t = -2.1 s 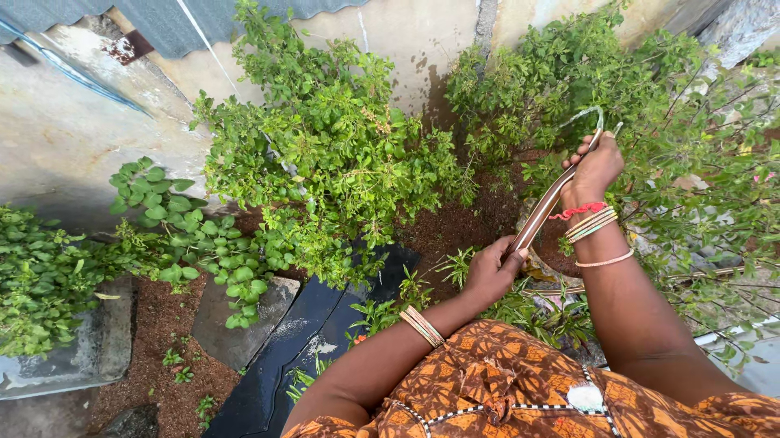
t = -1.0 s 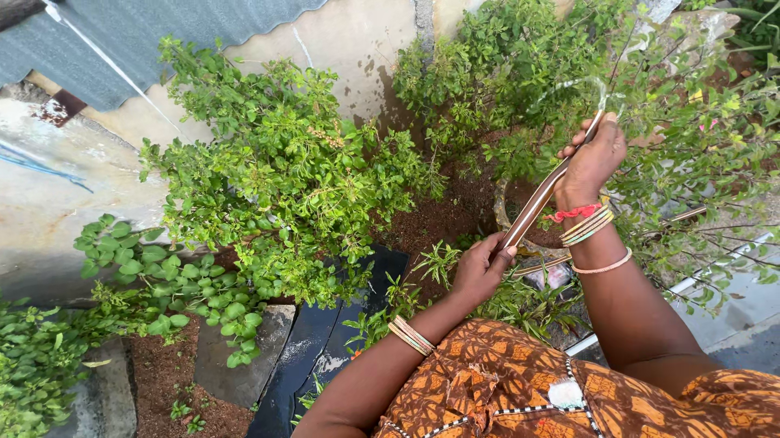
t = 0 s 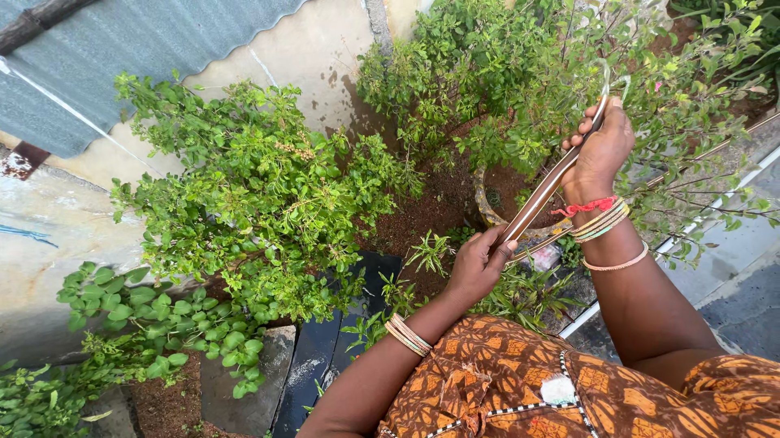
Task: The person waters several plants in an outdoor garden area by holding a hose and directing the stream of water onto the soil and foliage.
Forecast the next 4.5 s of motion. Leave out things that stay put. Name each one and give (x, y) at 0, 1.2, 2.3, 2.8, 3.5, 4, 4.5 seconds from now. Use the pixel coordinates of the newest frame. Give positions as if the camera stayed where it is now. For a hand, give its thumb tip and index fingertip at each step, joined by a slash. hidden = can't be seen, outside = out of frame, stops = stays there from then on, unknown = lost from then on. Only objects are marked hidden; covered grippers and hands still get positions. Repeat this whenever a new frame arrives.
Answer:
brown striped garden hose: (536, 202) (551, 204) (543, 213) (541, 212) (532, 201) (524, 135) (535, 115)
left hand: (513, 245)/(509, 228) (525, 246)/(519, 232) (516, 255)/(514, 240) (512, 255)/(512, 240) (508, 248)/(506, 236) (514, 179)/(522, 167) (530, 148)/(539, 148)
right hand: (619, 100)/(596, 111) (633, 104)/(609, 115) (621, 125)/(597, 136) (620, 129)/(596, 136) (599, 109)/(576, 120) outside/(558, 10) outside

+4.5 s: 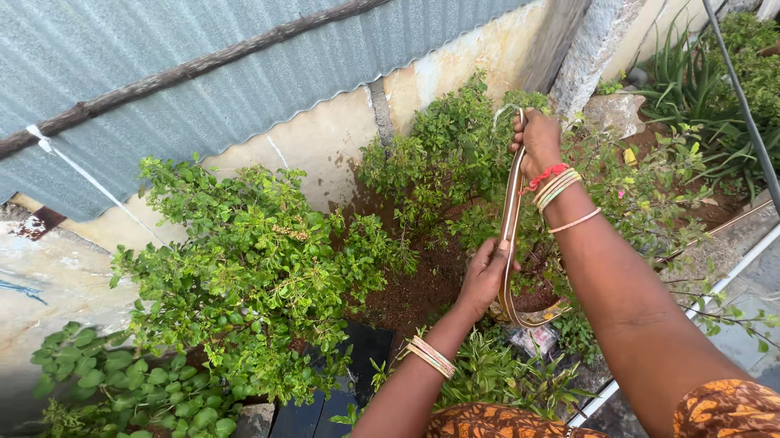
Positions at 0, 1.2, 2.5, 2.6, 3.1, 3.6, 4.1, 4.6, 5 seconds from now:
brown striped garden hose: (511, 213) (555, 204) (499, 191) (498, 191) (500, 190) (505, 185) (517, 168) stops
left hand: (506, 245)/(515, 243) (560, 238)/(559, 247) (510, 230)/(511, 232) (509, 232)/(510, 235) (507, 231)/(508, 238) (510, 224)/(512, 230) (522, 200)/(522, 206) stops
right hand: (529, 109)/(519, 118) (578, 117)/(564, 118) (477, 99)/(473, 109) (477, 100)/(472, 110) (502, 93)/(494, 102) (509, 89)/(504, 95) (506, 71)/(505, 77) (505, 68)/(503, 81) (492, 80)/(490, 90)

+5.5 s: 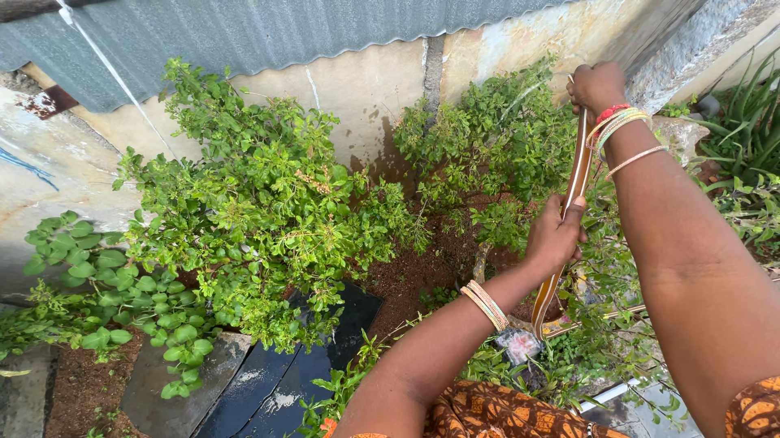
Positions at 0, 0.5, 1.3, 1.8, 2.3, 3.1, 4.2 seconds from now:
brown striped garden hose: (578, 174) (575, 173) (563, 173) (562, 174) (560, 179) (559, 185) (549, 206)
left hand: (584, 197)/(576, 203) (579, 202)/(575, 206) (566, 198)/(564, 205) (566, 203)/(564, 209) (564, 206)/(562, 212) (564, 217)/(563, 219) (561, 240)/(558, 243)
right hand: (580, 69)/(575, 78) (565, 76)/(560, 89) (585, 77)/(578, 93) (564, 78)/(558, 88) (571, 81)/(562, 91) (551, 88)/(545, 103) (526, 117)/(520, 131)

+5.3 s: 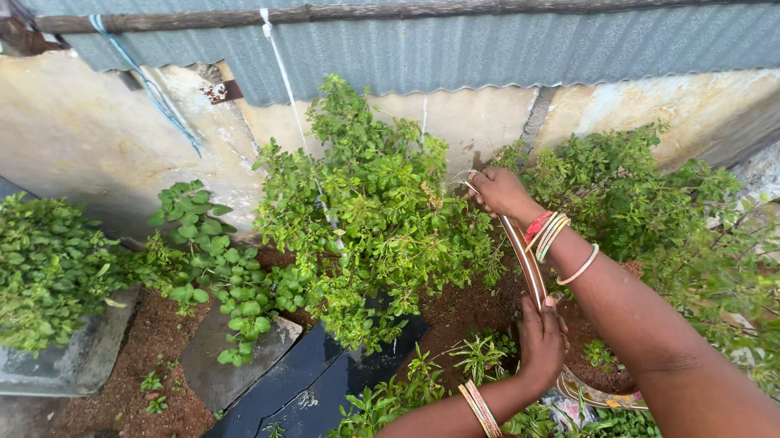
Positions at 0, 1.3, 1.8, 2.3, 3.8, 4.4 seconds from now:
brown striped garden hose: (526, 262) (471, 276) (488, 282) (494, 283) (403, 297) (408, 296)
left hand: (550, 300)/(554, 308) (493, 303)/(496, 310) (511, 308)/(515, 311) (519, 307)/(520, 308) (427, 307)/(427, 302) (433, 308)/(432, 301)
right hand: (472, 176)/(474, 194) (418, 193)/(420, 209) (438, 199)/(439, 217) (440, 204)/(442, 220) (322, 237)/(332, 248) (324, 245)/(334, 255)

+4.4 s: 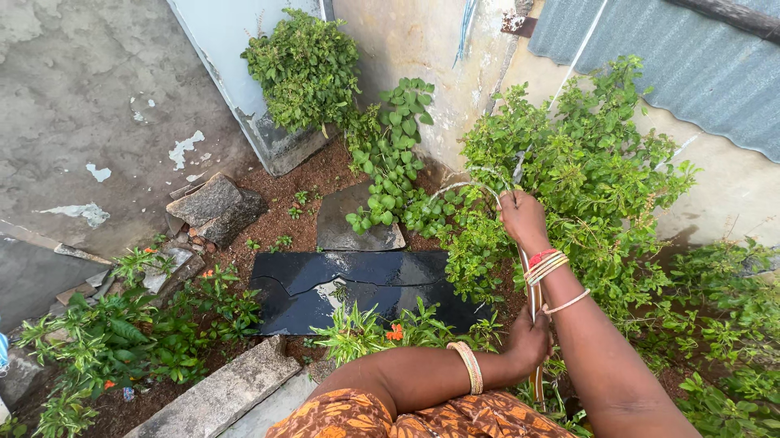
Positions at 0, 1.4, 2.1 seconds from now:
right hand: (503, 194)/(501, 209) (534, 186)/(527, 200) (536, 187)/(530, 203)

